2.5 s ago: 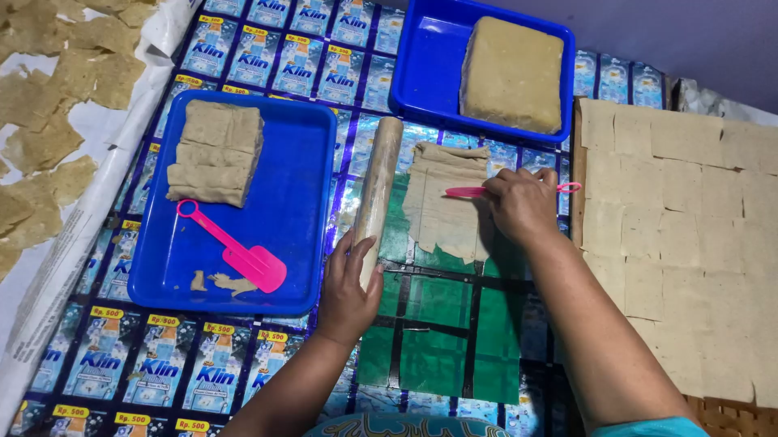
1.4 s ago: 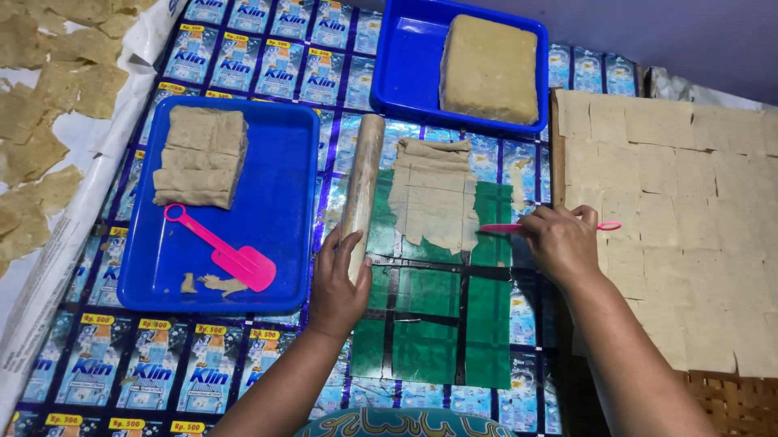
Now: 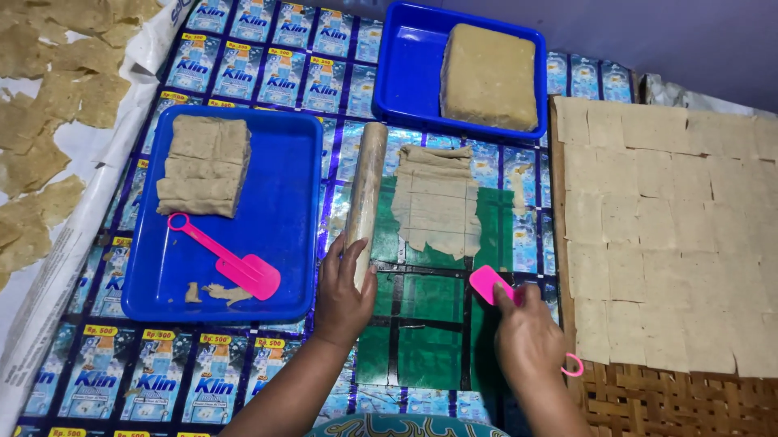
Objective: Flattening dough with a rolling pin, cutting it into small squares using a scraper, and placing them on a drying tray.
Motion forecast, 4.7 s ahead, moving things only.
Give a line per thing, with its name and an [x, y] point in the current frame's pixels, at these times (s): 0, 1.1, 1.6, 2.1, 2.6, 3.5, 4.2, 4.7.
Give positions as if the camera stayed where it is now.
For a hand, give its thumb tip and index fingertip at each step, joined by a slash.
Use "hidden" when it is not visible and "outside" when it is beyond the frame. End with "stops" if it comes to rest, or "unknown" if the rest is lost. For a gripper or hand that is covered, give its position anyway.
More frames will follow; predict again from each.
pink plastic scraper: [508, 300] [490, 270] [437, 276] [426, 275] [413, 275] [483, 204] [495, 240] [433, 229]
left hand: [372, 272]/[364, 241] [372, 270]/[367, 243] [374, 273]/[367, 246] [375, 275]/[368, 248] [375, 275]/[368, 249] [380, 276]/[373, 250] [423, 234]/[433, 214] [398, 187]/[415, 197]
right hand: [515, 315]/[499, 289] [489, 268]/[487, 274] [439, 291]/[441, 288] [428, 294]/[433, 294] [415, 293]/[418, 293] [478, 214]/[483, 216] [486, 237]/[483, 249] [440, 256]/[440, 246]

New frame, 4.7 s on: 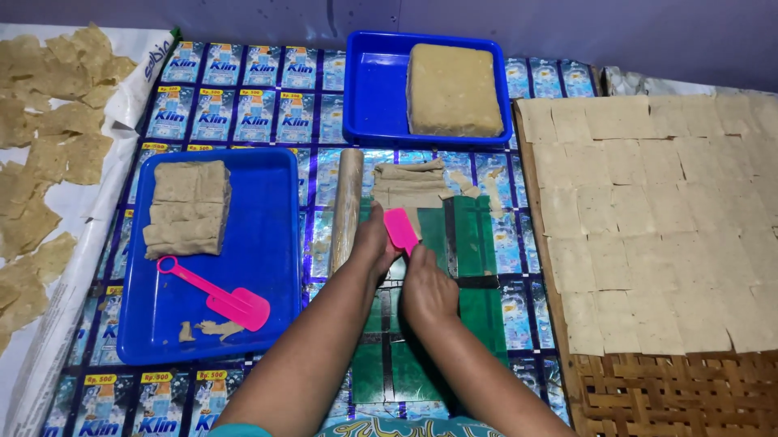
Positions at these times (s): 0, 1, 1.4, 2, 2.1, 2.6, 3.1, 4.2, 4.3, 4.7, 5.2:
pink plastic scraper: [407, 243] [460, 254] [460, 254] [460, 254] [460, 254] [460, 254] [460, 254] [447, 266] [443, 265] [408, 230] [390, 201]
cut dough square: [411, 225] [462, 261] [526, 292] outside outside outside outside outside outside hidden hidden
narrow dough offcut strip: [382, 234] [382, 234] [382, 234] [382, 234] [382, 234] [382, 234] [382, 234] [382, 234] [382, 234] [382, 234] [379, 216]
left hand: [371, 206]/[390, 214] [447, 242]/[452, 237] [500, 268]/[504, 265] [615, 346]/[607, 303] [616, 346]/[608, 301] [622, 345]/[614, 299] [625, 344]/[613, 300] [425, 302]/[423, 272] [403, 293]/[401, 265] [392, 271]/[382, 239] [379, 270]/[381, 235]
right hand: [416, 267]/[416, 258] [502, 253]/[471, 245] [551, 294]/[542, 284] outside outside outside outside [458, 293]/[470, 285] [457, 291]/[466, 283] [411, 250]/[417, 248] [383, 232]/[398, 217]

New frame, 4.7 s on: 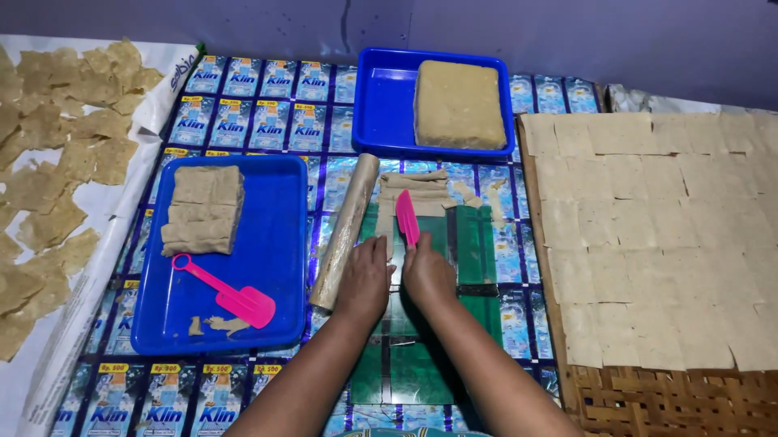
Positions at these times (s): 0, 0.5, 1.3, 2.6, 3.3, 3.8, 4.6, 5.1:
pink plastic scraper: [410, 231] [394, 201] [467, 275] [455, 280] [426, 314] [421, 329] stops
rolled dough sheet: [416, 194] [416, 194] [416, 194] [416, 194] [416, 194] [435, 198] [419, 196] [422, 197]
narrow dough offcut strip: [384, 227] [382, 215] [384, 190] [384, 210] [381, 180] hidden hidden hidden
left hand: [393, 270]/[384, 238] [380, 269]/[383, 234] [394, 215]/[380, 182] [373, 197]/[371, 181] [378, 193]/[372, 175] [424, 204]/[426, 184] [389, 216]/[395, 188] [361, 269]/[362, 264]
right hand: [412, 250]/[418, 248] [385, 232]/[401, 218] [464, 292]/[461, 294] [457, 300]/[457, 293] [429, 328]/[432, 299] [446, 206]/[447, 193] [454, 212]/[446, 202] [422, 283]/[415, 279]

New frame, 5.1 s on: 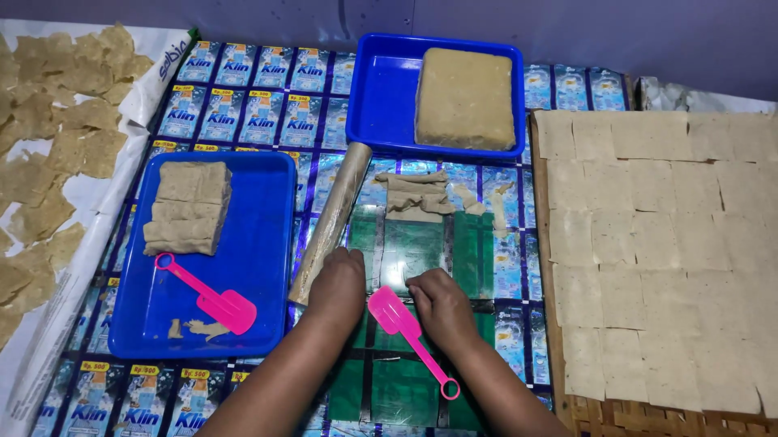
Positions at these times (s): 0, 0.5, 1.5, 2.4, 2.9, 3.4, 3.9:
rolling pin: [329, 222] [329, 222] [412, 235] [415, 195] [413, 201] [414, 210] [411, 219]
left hand: [350, 272]/[351, 267] [409, 202]/[413, 188] [386, 274]/[391, 226] [375, 156]/[366, 171] [373, 164]/[364, 179] [372, 175]/[365, 187] [368, 196]/[364, 181]
right hand: [412, 289]/[405, 284] [417, 207]/[416, 195] [441, 207]/[447, 185] [455, 171]/[464, 182] [453, 178]/[461, 190] [451, 189]/[462, 200] [453, 210]/[458, 189]

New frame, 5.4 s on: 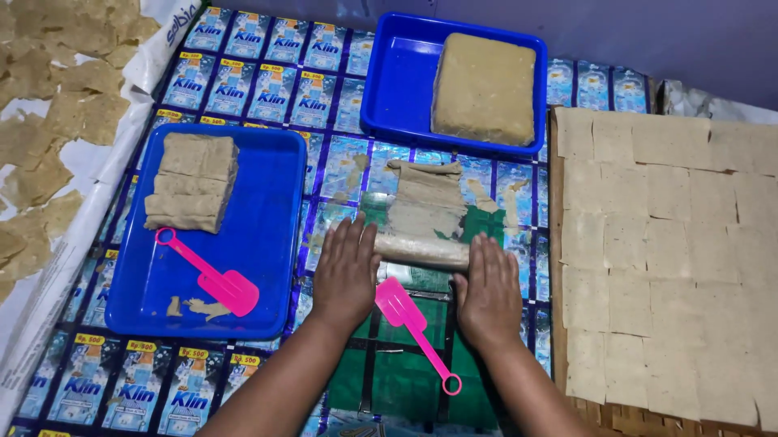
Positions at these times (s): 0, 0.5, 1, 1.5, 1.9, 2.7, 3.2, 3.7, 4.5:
rolling pin: [421, 251] [417, 236] [417, 249] [421, 202] [415, 236] [418, 233] [418, 204] [413, 249] [422, 196]
left hand: [379, 258]/[373, 225] [385, 221]/[372, 194] [379, 247]/[369, 213] [386, 156]/[375, 123] [381, 234]/[374, 200] [388, 216]/[376, 191] [380, 164]/[372, 127] [372, 260]/[369, 225] [390, 151]/[377, 117]
right hand: [453, 276]/[474, 238] [449, 236]/[473, 203] [444, 275]/[470, 238] [457, 168]/[471, 139] [444, 252]/[464, 214] [443, 231]/[470, 201] [447, 173]/[462, 140] [444, 276]/[464, 236] [448, 162]/[467, 128]

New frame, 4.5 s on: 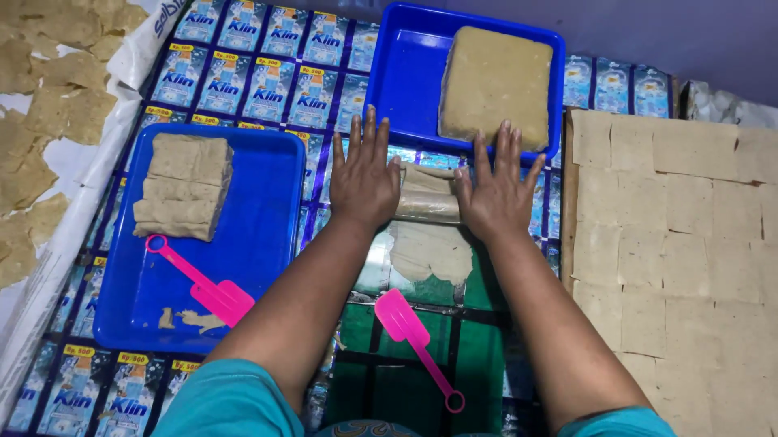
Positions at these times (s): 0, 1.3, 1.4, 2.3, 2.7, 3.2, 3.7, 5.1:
pink plastic scraper: [418, 345] [455, 314] [465, 315] [472, 266] [478, 226] [413, 285] [413, 257] [508, 213]
rolling pin: [429, 206] [358, 236] [358, 234] [360, 232] [363, 230] [358, 234] [359, 230] [363, 227]
left hand: [397, 158]/[384, 121] [351, 298]/[337, 269] [350, 297]/[338, 269] [355, 294]/[342, 267] stops
right hand: [458, 171]/[480, 134] [452, 338]/[461, 335] [462, 337]/[471, 335] [466, 282]/[476, 280] [474, 241]/[483, 240] [410, 303]/[422, 298] [407, 279]/[420, 269] [511, 215]/[512, 219]

